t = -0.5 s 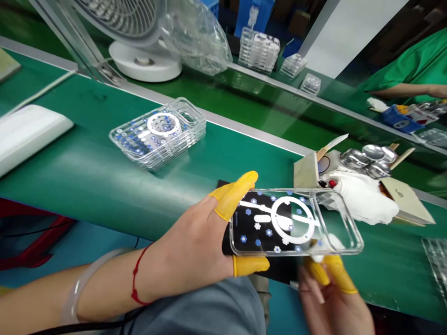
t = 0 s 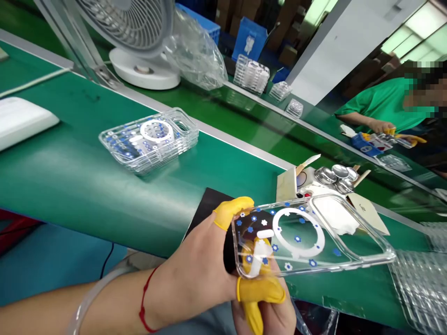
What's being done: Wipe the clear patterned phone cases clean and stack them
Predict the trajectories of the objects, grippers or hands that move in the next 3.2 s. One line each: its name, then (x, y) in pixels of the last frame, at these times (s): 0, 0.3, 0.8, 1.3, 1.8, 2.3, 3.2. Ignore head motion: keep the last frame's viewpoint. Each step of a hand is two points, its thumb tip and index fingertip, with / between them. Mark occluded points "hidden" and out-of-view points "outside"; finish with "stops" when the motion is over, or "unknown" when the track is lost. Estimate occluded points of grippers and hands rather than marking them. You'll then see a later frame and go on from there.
clear phone case with flower pattern: (307, 236) (294, 233) (307, 235) (286, 234) (276, 241) (245, 218) (249, 224)
small white wiping cloth: (260, 254) (301, 245) (259, 252) (308, 252) (312, 245) (320, 243) (302, 242)
left hand: (275, 290)/(260, 212) (273, 273)/(258, 202) (279, 288)/(258, 211) (261, 273)/(259, 201) (242, 266)/(247, 204) (227, 205)/(207, 212) (221, 245)/(229, 198)
right hand: (274, 264)/(260, 255) (303, 253)/(302, 251) (271, 260)/(260, 259) (310, 249)/(309, 249) (307, 250)/(305, 258) (324, 244)/(323, 255) (301, 241)/(309, 237)

